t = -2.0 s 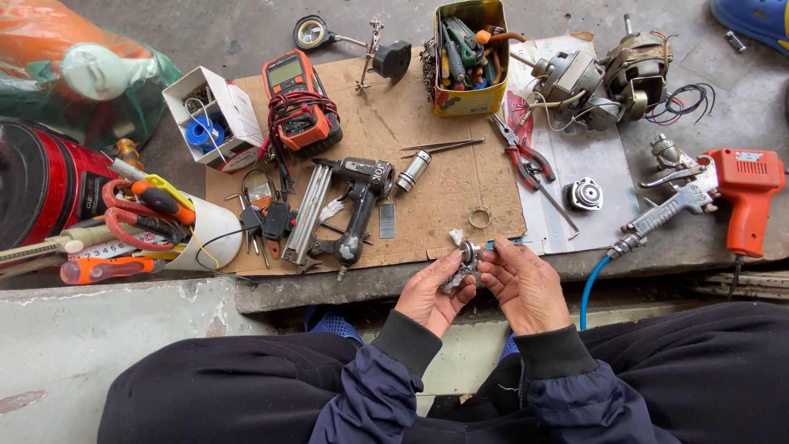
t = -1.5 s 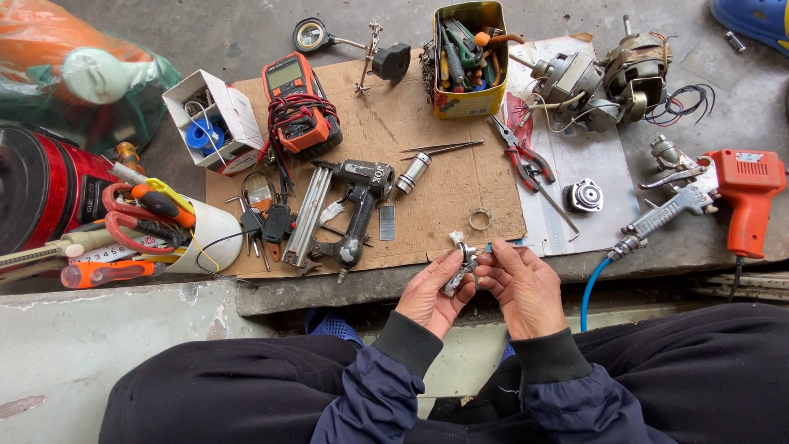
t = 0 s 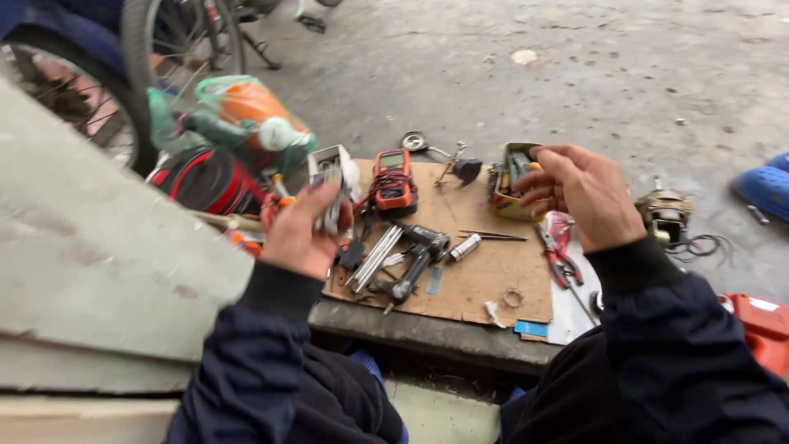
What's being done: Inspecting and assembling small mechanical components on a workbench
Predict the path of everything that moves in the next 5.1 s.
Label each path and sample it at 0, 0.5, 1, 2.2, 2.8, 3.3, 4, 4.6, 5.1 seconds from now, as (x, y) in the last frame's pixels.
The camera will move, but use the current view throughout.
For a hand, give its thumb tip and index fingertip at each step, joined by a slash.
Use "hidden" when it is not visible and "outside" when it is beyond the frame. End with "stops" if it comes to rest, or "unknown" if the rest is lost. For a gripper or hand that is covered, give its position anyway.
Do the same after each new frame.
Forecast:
round metal piston with thin driver blade: (328, 192) (372, 176) (443, 152) (490, 150) (486, 149) (485, 148) (470, 159) (488, 167) (480, 178)
small crumpled clear plastic wrap: (329, 220) (366, 195) hidden (480, 172) (497, 173) (501, 164) (500, 173) (522, 172) (504, 178)
left hand: (335, 181)/(328, 175) (377, 156)/(376, 162) (444, 152)/(438, 154) (488, 149)/(485, 148) (482, 147)/(476, 145) (482, 147)/(478, 144) (466, 157)/(460, 156) (484, 168)/(480, 167) (478, 182)/(475, 179)
right hand: (540, 152)/(529, 151) (491, 178)/(477, 195) (438, 169)/(440, 170) (484, 160)/(485, 160) (505, 171)/(499, 164) (506, 157)/(501, 163) (503, 168)/(500, 164) (528, 165)/(527, 163) (507, 173)/(511, 172)

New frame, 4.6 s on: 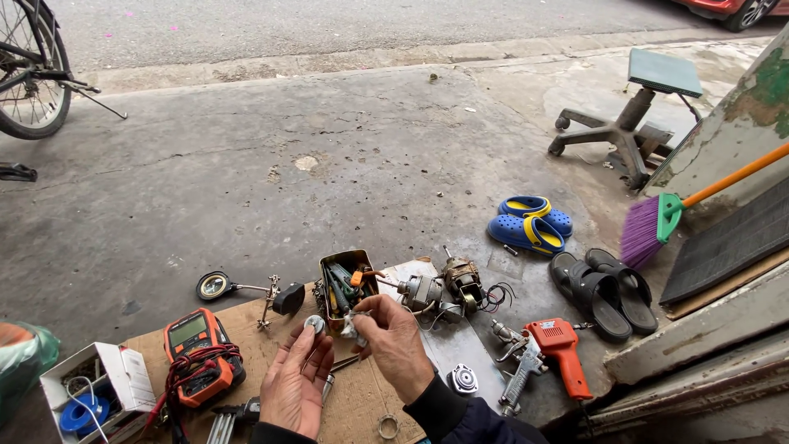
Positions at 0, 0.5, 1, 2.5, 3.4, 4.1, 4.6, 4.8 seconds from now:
round metal piston with thin driver blade: (314, 326) (310, 335) (307, 334) (310, 343) (318, 343) (320, 344) (319, 343) (314, 341)
small crumpled clear plastic wrap: (351, 327) (336, 336) (335, 324) (322, 336) (332, 332) stops
left hand: (310, 332)/(305, 326) (310, 344)/(305, 336) (310, 344)/(304, 330) (311, 350)/(305, 335) (315, 354)/(310, 345) (319, 355)/(319, 339) (318, 356)/(314, 343) (321, 350)/(315, 339)
right hand: (354, 317)/(353, 315) (337, 329)/(340, 326) (340, 319)/(340, 317) (317, 343)/(321, 327) (330, 339)/(328, 324) (336, 338)/(334, 327) (329, 341)/(330, 330) (340, 332)/(340, 320)

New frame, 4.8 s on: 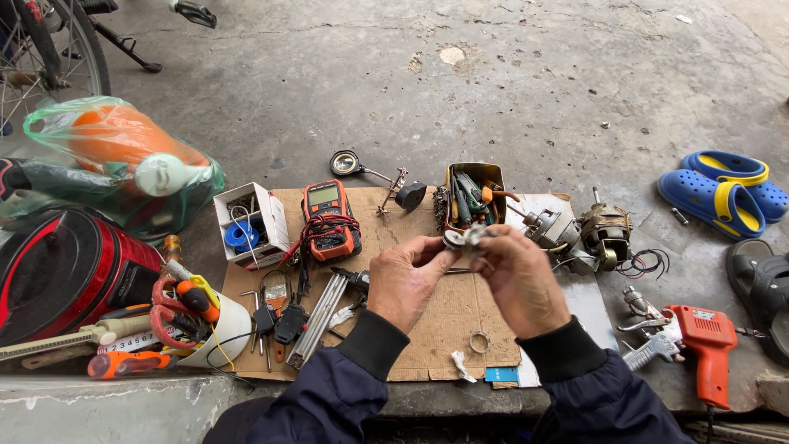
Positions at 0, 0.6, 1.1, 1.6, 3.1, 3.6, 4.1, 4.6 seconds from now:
round metal piston with thin driver blade: (452, 241) (452, 243) (444, 242) (442, 246) (443, 250) (441, 250) (431, 243) (438, 246)
small crumpled clear plastic wrap: (476, 237) (470, 235) (456, 241) (452, 240) (456, 254) (453, 249) (468, 251) (448, 248)
left hand: (458, 251)/(452, 239) (458, 248)/(469, 246) (454, 248)/(456, 249) (456, 253)/(450, 257) (449, 259)/(448, 262) (454, 257)/(445, 261) (449, 250)/(433, 253) (450, 257)/(437, 253)
right hand: (483, 240)/(483, 228) (465, 243)/(462, 223) (463, 242)/(459, 229) (459, 246)/(458, 233) (457, 249)/(456, 239) (456, 249)/(455, 241) (472, 244)/(475, 235) (451, 247)/(456, 237)

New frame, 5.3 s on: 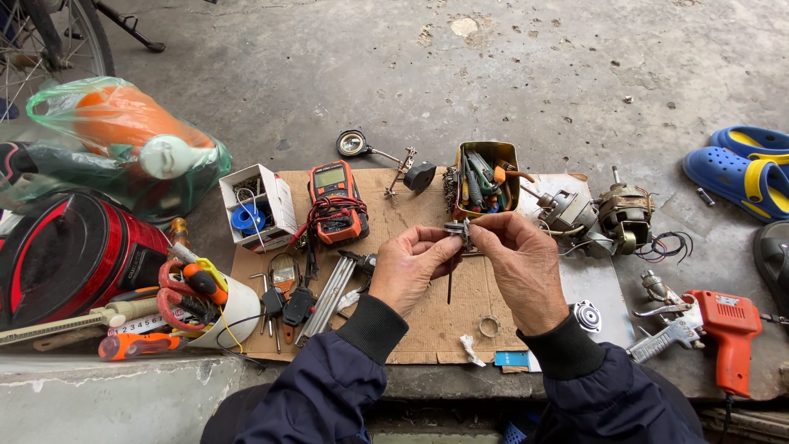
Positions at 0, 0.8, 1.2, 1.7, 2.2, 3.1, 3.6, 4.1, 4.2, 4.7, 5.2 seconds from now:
round metal piston with thin driver blade: (454, 229) (383, 243) (364, 318) (391, 354) (445, 351) (455, 355) (438, 366) (459, 355) (477, 350) (563, 334) (528, 329)
small crumpled clear plastic wrap: (467, 233) (484, 260) (459, 302) (485, 296) (493, 294) (493, 294) (493, 294) (493, 294) (493, 294) (493, 290) (506, 313)
left hand: (463, 240)/(451, 235) (391, 254)/(377, 246) (370, 334)/(362, 318) (392, 369)/(383, 357) (444, 365)/(435, 350) (435, 365)/(440, 348) (435, 371)/(430, 364) (395, 352)/(426, 351) (408, 345)/(434, 342) (497, 300)/(493, 287) (519, 318)/(512, 317)
right hand: (470, 227)/(473, 218) (486, 254)/(486, 241) (457, 299)/(460, 290) (488, 294)/(484, 286) (506, 335)/(493, 328) (446, 365)/(459, 350) (437, 374)/(446, 362) (451, 364)/(466, 353) (469, 360)/(486, 347) (553, 340)/(567, 333) (523, 340)/(534, 329)

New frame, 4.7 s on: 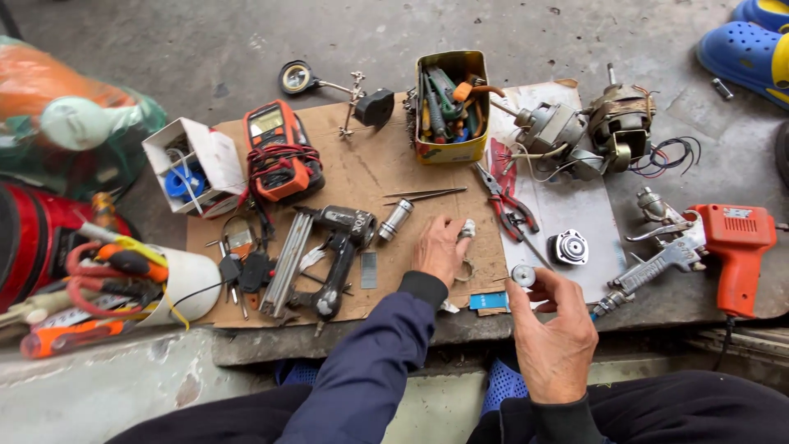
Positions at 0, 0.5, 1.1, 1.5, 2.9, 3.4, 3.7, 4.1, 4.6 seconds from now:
round metal piston with thin driver blade: (524, 276) (484, 275) (464, 295) (397, 321) (246, 313) (355, 222) (379, 240) (360, 268) (363, 271)
small crumpled clear plastic wrap: (466, 229) (466, 257) (430, 255) stops
large red-handled scissors: (96, 281) (96, 281) (96, 281) (96, 281) (62, 265) (372, 292) (394, 342) (471, 339) (457, 338)
left hand: (468, 241)/(464, 226) (471, 265)/(465, 264) (420, 290)/(420, 281) (398, 331)/(394, 314) (236, 324)/(241, 309) (352, 228)/(363, 222) (361, 255)/(365, 236) (347, 282)/(353, 259) (353, 285)/(354, 265)
right hand: (512, 285)/(528, 275) (480, 287)/(491, 274) (457, 307)/(472, 287) (400, 325)/(403, 316) (105, 262)/(122, 248) (417, 345)/(409, 308) (393, 387)/(397, 342) (438, 365)/(455, 344) (421, 353)/(436, 347)

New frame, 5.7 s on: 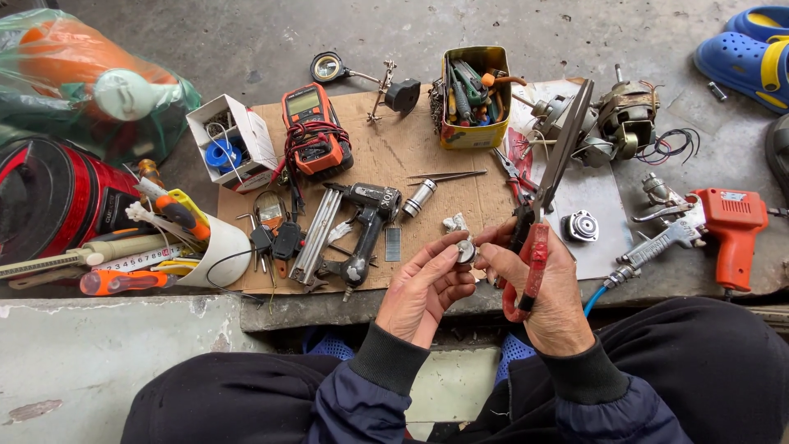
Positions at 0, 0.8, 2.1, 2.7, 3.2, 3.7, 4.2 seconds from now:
round metal piston with thin driver blade: (465, 252) (466, 249) (475, 257) (474, 262) (475, 263) (458, 255) (446, 247)
large red-handled scissors: (538, 232) (513, 244) (531, 233) (534, 233) (534, 234) (542, 284) (496, 322)
left hand: (455, 250)/(463, 236) (463, 258)/(466, 243) (469, 260)/(471, 246) (469, 261)/(469, 249) (469, 262)/(468, 249) (452, 258)/(455, 242) (438, 249)/(439, 242)
right hand: (483, 249)/(489, 236) (470, 256)/(491, 234) (486, 249)/(505, 234) (487, 250)/(507, 234) (486, 249)/(507, 235) (505, 296)/(516, 295) (472, 342)/(494, 309)

